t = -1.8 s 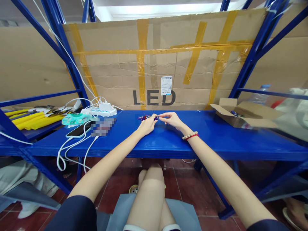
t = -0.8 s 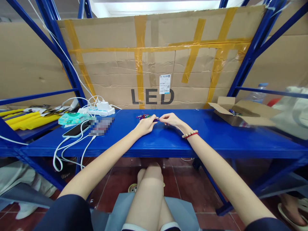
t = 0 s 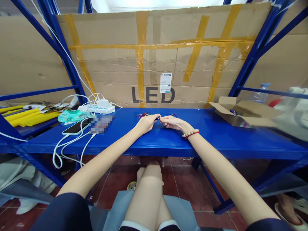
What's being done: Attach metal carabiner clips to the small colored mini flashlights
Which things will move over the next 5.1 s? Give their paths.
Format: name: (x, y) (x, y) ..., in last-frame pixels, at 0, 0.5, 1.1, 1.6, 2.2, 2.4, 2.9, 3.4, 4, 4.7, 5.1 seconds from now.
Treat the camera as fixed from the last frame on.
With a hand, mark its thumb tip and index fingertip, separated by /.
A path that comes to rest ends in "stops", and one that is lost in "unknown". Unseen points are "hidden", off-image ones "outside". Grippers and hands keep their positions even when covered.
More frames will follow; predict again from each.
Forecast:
right hand: (157, 120)/(159, 122) (156, 119)/(159, 122) (157, 116)/(157, 113) stops

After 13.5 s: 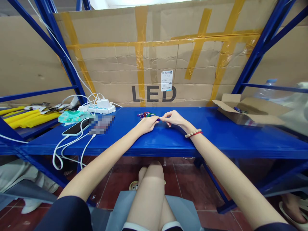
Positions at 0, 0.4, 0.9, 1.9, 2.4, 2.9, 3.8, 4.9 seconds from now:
left hand: (158, 122)/(159, 120) (158, 120)/(162, 114) (157, 117)/(159, 116) (157, 120)/(159, 120) (157, 120)/(158, 120) (157, 119)/(160, 119) (156, 117)/(158, 117) (157, 116)/(156, 118)
right hand: (157, 120)/(163, 122) (157, 117)/(163, 119) (158, 118)/(158, 115) (159, 120)/(161, 120) (157, 119)/(161, 121) (157, 118)/(161, 123) (158, 117)/(159, 115) (171, 111)/(171, 108)

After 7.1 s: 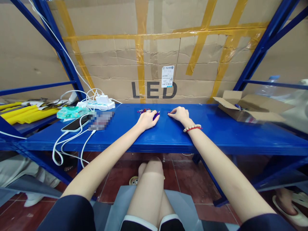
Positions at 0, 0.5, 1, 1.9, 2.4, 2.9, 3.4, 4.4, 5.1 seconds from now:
red metal carabiner clip: (171, 113) (169, 114) (169, 114) (168, 113) (161, 115) (160, 116) (159, 113) (158, 115) (162, 108)
right hand: (168, 114)/(170, 114) (169, 115)/(169, 115) (168, 116)/(168, 117) (166, 115)/(167, 115) (159, 117)/(159, 116) (157, 119)/(157, 118) (157, 117)/(156, 112) (157, 117)/(157, 118) (160, 108)/(160, 111)

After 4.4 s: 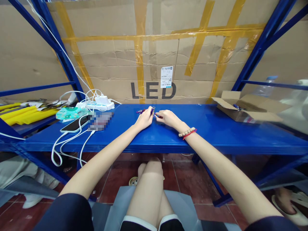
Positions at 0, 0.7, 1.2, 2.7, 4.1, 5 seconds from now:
red metal carabiner clip: (157, 116) (161, 108) (160, 109) (159, 110) (157, 110) (159, 113)
right hand: (156, 117)/(156, 119) (159, 108)/(159, 112) (157, 109)/(157, 111) (157, 112)/(156, 113) (156, 112)/(152, 108) (156, 115)/(158, 119)

